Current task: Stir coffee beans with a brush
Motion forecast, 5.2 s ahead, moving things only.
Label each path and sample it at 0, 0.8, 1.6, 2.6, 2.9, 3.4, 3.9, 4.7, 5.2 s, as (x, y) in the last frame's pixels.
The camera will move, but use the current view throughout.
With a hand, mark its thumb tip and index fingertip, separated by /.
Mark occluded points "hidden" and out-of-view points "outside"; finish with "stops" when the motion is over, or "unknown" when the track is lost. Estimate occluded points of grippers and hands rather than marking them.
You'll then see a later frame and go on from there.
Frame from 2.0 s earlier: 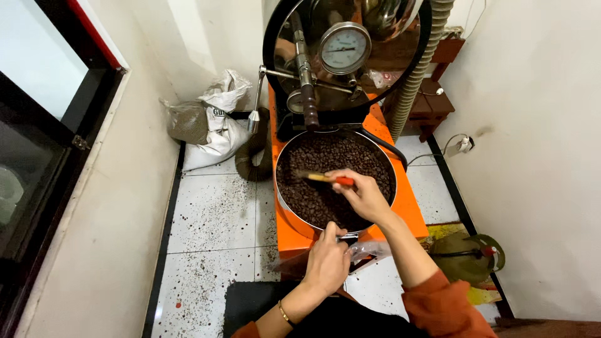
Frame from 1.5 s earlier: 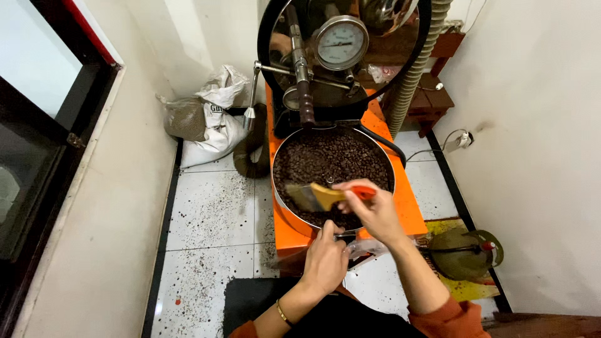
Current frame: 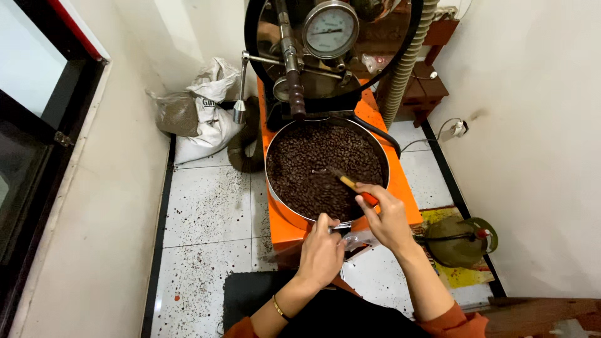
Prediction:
paintbrush with red-tipped handle: (349, 183) (329, 145) (346, 185) (349, 188) (346, 157) (310, 152) (336, 181) (354, 168) (360, 186)
right hand: (357, 199)/(356, 189) (338, 150)/(336, 147) (367, 181)/(365, 183) (358, 195)/(360, 190) (362, 163)/(359, 156) (323, 147)/(319, 147) (359, 181)/(354, 182) (361, 184)/(358, 174) (381, 199)/(376, 192)

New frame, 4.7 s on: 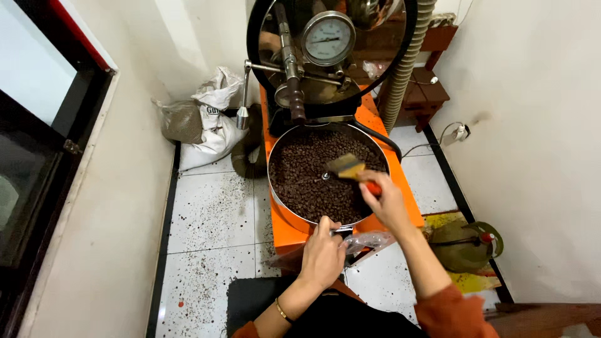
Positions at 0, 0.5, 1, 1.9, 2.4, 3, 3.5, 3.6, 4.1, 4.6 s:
paintbrush with red-tipped handle: (354, 172) (360, 189) (317, 158) (372, 178) (359, 163) (350, 185) (322, 179) (326, 187) (366, 181) (357, 151)
right hand: (361, 187)/(359, 178) (381, 202)/(376, 195) (334, 156)/(333, 158) (395, 173)/(393, 175) (362, 171)/(367, 164) (365, 188)/(363, 184) (337, 180)/(337, 176) (340, 184)/(341, 181) (385, 178)/(385, 178) (369, 156)/(374, 152)

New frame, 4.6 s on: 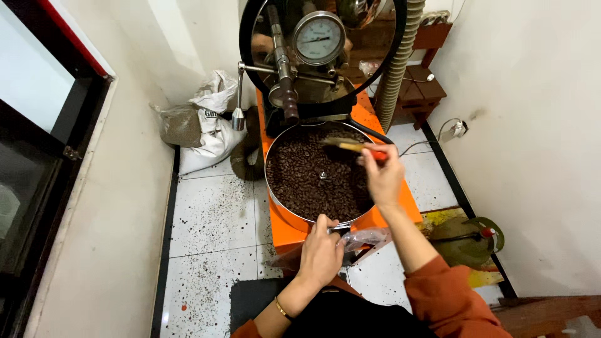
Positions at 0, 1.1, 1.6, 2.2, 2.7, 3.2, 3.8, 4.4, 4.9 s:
paintbrush with red-tipped handle: (353, 147) (359, 153) (343, 190) (348, 153) (310, 165) (346, 192) (360, 169) (336, 192) (338, 150)
right hand: (364, 152)/(370, 148) (364, 170)/(367, 156) (341, 206)/(345, 195) (354, 166)/(356, 158) (325, 168)/(322, 164) (369, 190)/(364, 193) (355, 189)/(358, 179) (347, 190)/(345, 190) (346, 158)/(344, 152)

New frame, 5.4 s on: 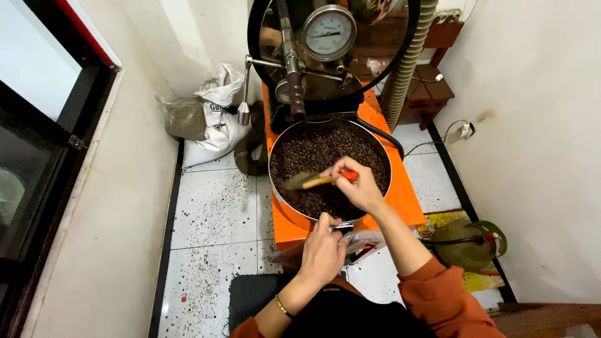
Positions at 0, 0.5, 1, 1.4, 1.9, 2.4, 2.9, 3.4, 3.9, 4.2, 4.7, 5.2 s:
paintbrush with red-tipped handle: (316, 180) (364, 182) (364, 171) (344, 190) (367, 152) (318, 157) (341, 184) (365, 164) (347, 196) (333, 175) (323, 159) (370, 151)
right hand: (335, 178)/(334, 178) (381, 179)/(382, 185) (365, 181)/(371, 176) (348, 188)/(351, 195) (374, 156)/(370, 155) (329, 157)/(328, 154) (353, 182)/(355, 185) (371, 168)/(372, 163) (356, 179)/(358, 200) (348, 161)/(343, 172) (332, 156)/(332, 154) (375, 151)/(375, 153)

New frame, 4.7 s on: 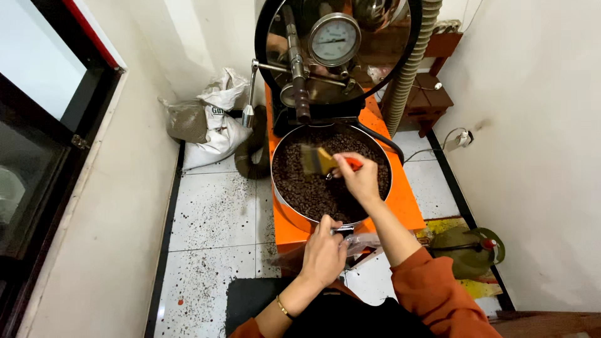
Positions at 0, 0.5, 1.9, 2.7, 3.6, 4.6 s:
paintbrush with red-tipped handle: (326, 161) (373, 155) (346, 148) (350, 188) (355, 187) (331, 157)
right hand: (335, 159)/(335, 157) (378, 155)/(378, 156) (356, 144)/(353, 145) (368, 188)/(362, 191) (364, 189)/(366, 196) (346, 152)/(347, 155)

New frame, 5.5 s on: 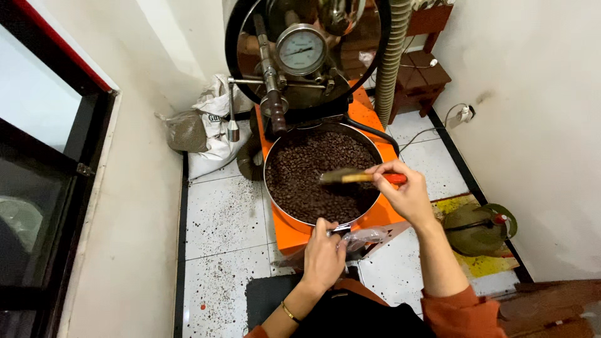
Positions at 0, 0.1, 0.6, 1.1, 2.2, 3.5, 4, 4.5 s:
paintbrush with red-tipped handle: (357, 177) (365, 172) (420, 174) (384, 178) (403, 230) (408, 230) (408, 228) (413, 227)
clear plastic bag: (362, 237) (363, 237) (365, 239) (367, 235) (347, 239) (347, 237) (349, 238) (353, 237)
left hand: (344, 240)/(337, 246) (345, 239)/(338, 246) (347, 241)/(340, 250) (350, 237)/(342, 250) (344, 237)/(343, 238) (335, 228)/(338, 227) (345, 231)/(344, 228) (344, 232)/(346, 229)
right hand: (374, 176)/(374, 177) (382, 174)/(377, 169) (465, 175)/(444, 177) (406, 201)/(394, 194) (360, 230)/(349, 221) (360, 226)/(351, 219) (354, 223)/(351, 219) (358, 223)/(358, 220)

